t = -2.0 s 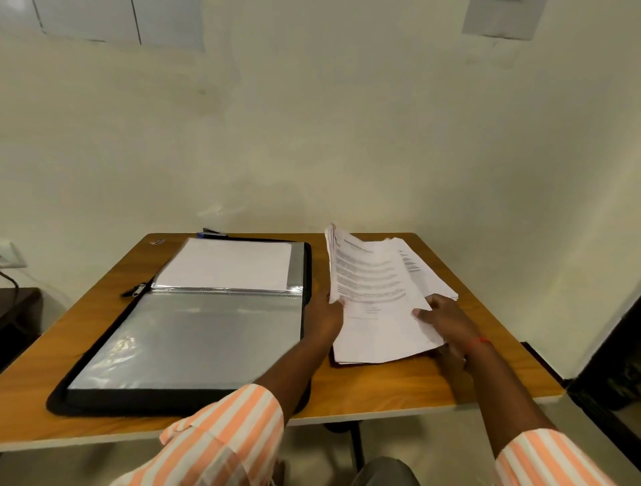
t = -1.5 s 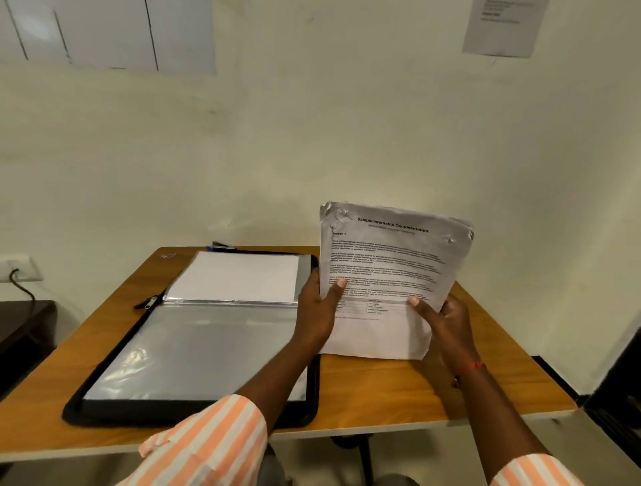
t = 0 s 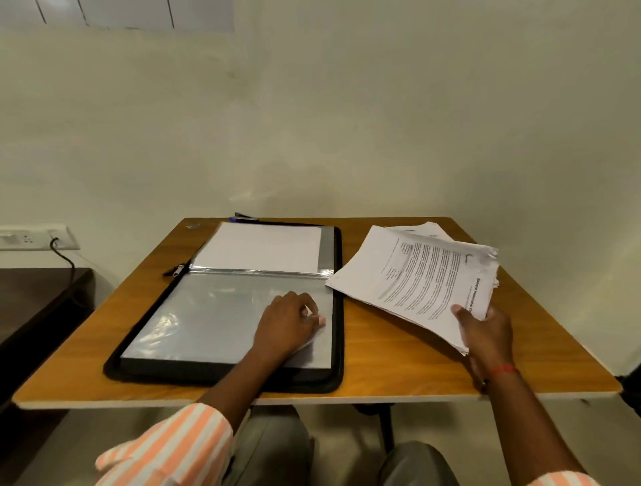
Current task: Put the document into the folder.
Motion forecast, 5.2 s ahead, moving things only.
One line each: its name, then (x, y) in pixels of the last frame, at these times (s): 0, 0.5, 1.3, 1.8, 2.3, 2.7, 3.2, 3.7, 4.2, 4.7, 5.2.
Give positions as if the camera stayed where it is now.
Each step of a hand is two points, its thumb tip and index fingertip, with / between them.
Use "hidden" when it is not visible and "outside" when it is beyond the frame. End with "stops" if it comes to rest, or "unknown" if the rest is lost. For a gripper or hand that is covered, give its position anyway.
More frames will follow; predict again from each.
stapled printed document: (423, 281) (440, 286) (435, 304) (417, 324) (412, 324) (404, 316) (381, 307) (347, 319) (302, 315) (241, 312) (232, 308)
left hand: (326, 316)/(317, 313) (308, 280)/(304, 303) (317, 282)/(315, 301) (320, 294)/(317, 298) (321, 290)/(320, 297) (316, 276)/(316, 285) (319, 283)/(315, 290) (320, 341)/(313, 317) (326, 348)/(315, 322) (328, 358)/(317, 325) (309, 333)/(305, 332)
right hand: (453, 308)/(460, 296) (469, 322)/(477, 307) (472, 328)/(478, 315) (456, 348)/(460, 329) (450, 348)/(454, 328) (445, 335)/(445, 316) (424, 319)/(424, 302) (408, 314)/(410, 306) (378, 312)/(378, 310) (331, 314)/(315, 310) (339, 311)/(327, 292)

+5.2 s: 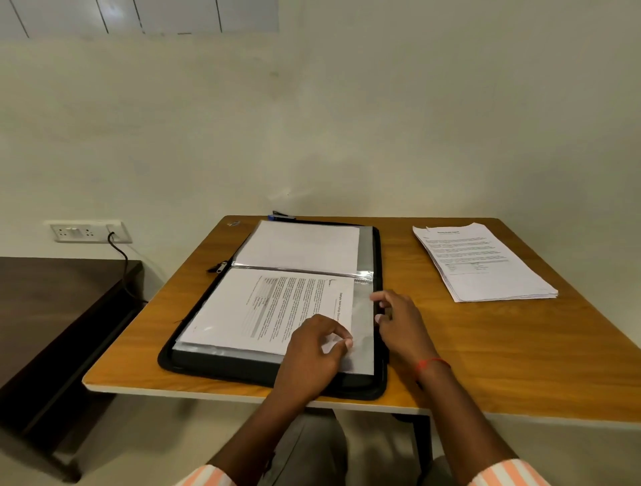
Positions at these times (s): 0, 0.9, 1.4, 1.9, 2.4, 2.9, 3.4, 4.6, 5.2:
stapled printed document: (275, 309) (284, 237) (299, 247) stops
stapled printed document: (481, 263) (481, 263) (481, 263) (481, 263) (485, 257) (453, 308) (461, 260) (462, 292) (492, 280)
left hand: (351, 338)/(347, 337) (350, 286)/(346, 269) (340, 281)/(329, 256) (349, 291)/(339, 283) (384, 319)/(377, 311) (435, 306)/(421, 289) (416, 280)/(405, 262) (411, 280)/(406, 270) (378, 310)/(361, 299)
right hand: (381, 316)/(369, 296) (358, 247)/(358, 254) (352, 270)/(351, 260) (395, 274)/(395, 265) (468, 284)/(471, 286) (483, 308)/(513, 315) (497, 291)/(505, 288) (522, 283)/(515, 269) (518, 319)/(522, 306)

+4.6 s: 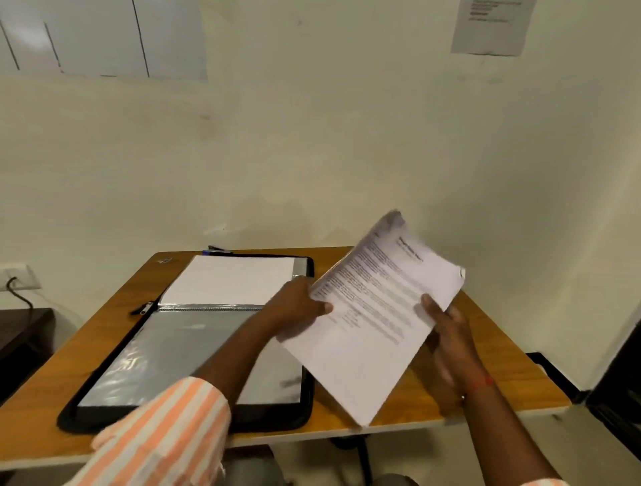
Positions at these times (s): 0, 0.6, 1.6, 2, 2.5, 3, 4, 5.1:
stapled printed document: (373, 313) (402, 300) (399, 327) (400, 329) (396, 346) (377, 353) (375, 341) (333, 354)
left hand: (332, 305)/(329, 296) (305, 337)/(290, 328) (288, 332)/(281, 335) (285, 332)/(279, 337) (286, 338)/(283, 341) (287, 335)/(291, 342) (289, 314)/(292, 318) (284, 363)/(285, 365)
right hand: (419, 300)/(416, 289) (425, 332)/(429, 320) (429, 359)/(432, 344) (429, 359)/(432, 345) (436, 370)/(435, 361) (424, 377)/(419, 364) (417, 359)/(413, 351) (397, 348)/(400, 343)

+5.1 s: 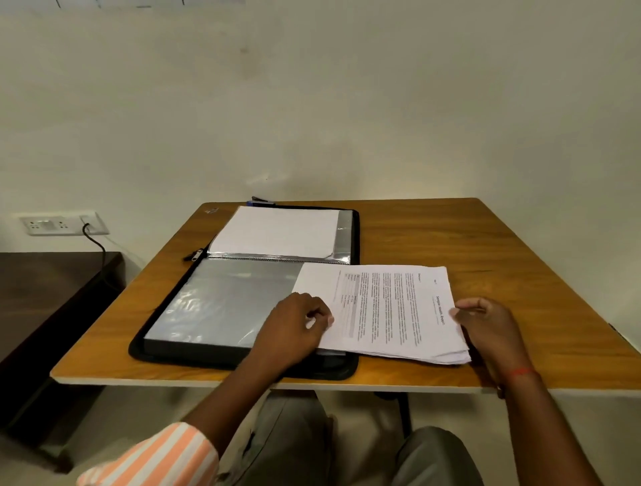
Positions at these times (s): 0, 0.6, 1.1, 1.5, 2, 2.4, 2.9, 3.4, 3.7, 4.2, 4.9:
black zip folder: (266, 278) (266, 278) (266, 278) (266, 278) (266, 278) (266, 278) (288, 283) (295, 284) (296, 285) (300, 291) (310, 276)
stapled printed document: (381, 311) (276, 301) (252, 298) (245, 295) (350, 286) stops
left hand: (329, 315)/(330, 318) (341, 342)/(332, 322) (326, 325)/(327, 321) (322, 318)/(324, 315) (326, 332)/(325, 321) (303, 389)/(314, 351) (391, 374)/(391, 355) (313, 373)/(317, 333) (408, 315)/(410, 317) (237, 321)/(209, 320) (239, 286)/(213, 275)
right hand: (450, 309)/(454, 304) (359, 297)/(357, 295) (337, 296)/(327, 295) (332, 302)/(325, 299) (343, 306)/(336, 304) (346, 312)/(341, 308) (391, 308)/(401, 303) (418, 308)/(444, 315) (418, 293)/(435, 307) (416, 298)/(434, 286) (425, 304)/(438, 292)

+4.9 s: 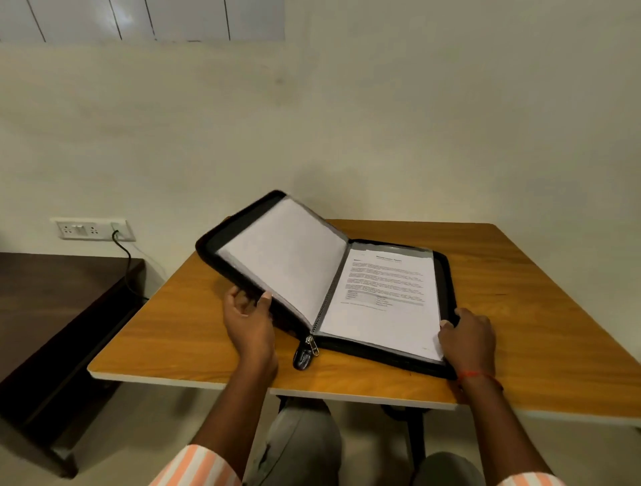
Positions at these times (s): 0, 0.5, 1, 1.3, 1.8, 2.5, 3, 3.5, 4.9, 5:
black zip folder: (333, 291) (389, 293) (363, 281) (356, 280) (363, 282) (357, 286) (363, 285) (363, 285) (347, 283) (346, 284)
left hand: (269, 295)/(245, 284) (345, 334)/(356, 311) (335, 332)/(328, 308) (315, 314)/(309, 294) (334, 336)/(330, 312) (312, 326)/(314, 312) (297, 331)/(301, 321) (293, 346)/(297, 341) (344, 327)/(354, 307) (335, 331)/(345, 312)
right hand: (445, 325)/(458, 313) (456, 321)/(449, 308) (446, 288)/(425, 285) (426, 298)/(413, 293) (449, 311)/(439, 297) (371, 293)/(380, 279) (296, 360)/(309, 351) (310, 346)/(313, 349) (414, 340)/(414, 351) (414, 338)/(418, 351)

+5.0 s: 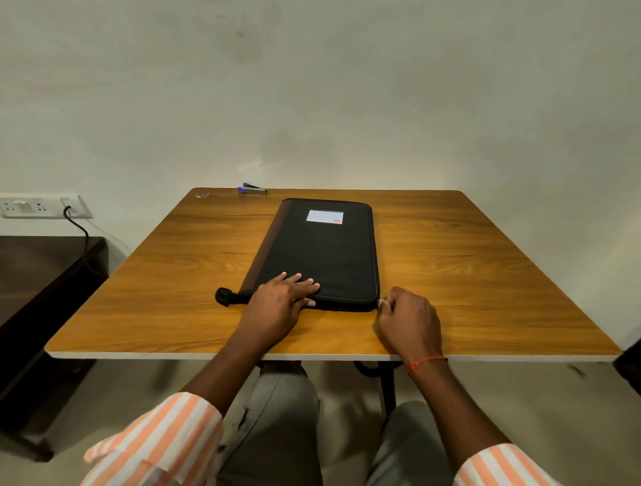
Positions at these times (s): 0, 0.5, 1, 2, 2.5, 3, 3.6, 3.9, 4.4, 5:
black zip folder: (319, 252) (303, 260) (298, 255) (293, 261) (287, 265) (291, 270) (306, 276) (314, 273) (313, 269) (245, 258)
left hand: (308, 297)/(318, 278) (247, 298)/(264, 288) (330, 313)/(318, 278) (351, 294)/(349, 265) (326, 305)/(332, 287) (326, 310)/(333, 290) (380, 292)/(369, 284) (345, 261)/(342, 245) (286, 264)/(273, 253) (223, 257)/(204, 239)
right hand: (384, 299)/(388, 310) (354, 296)/(359, 304) (334, 298)/(339, 308) (385, 290)/(388, 300) (398, 283)/(400, 292) (387, 246)/(389, 251) (391, 240)/(402, 257) (385, 265)/(405, 285) (339, 258)/(364, 249) (255, 250)/(281, 231)

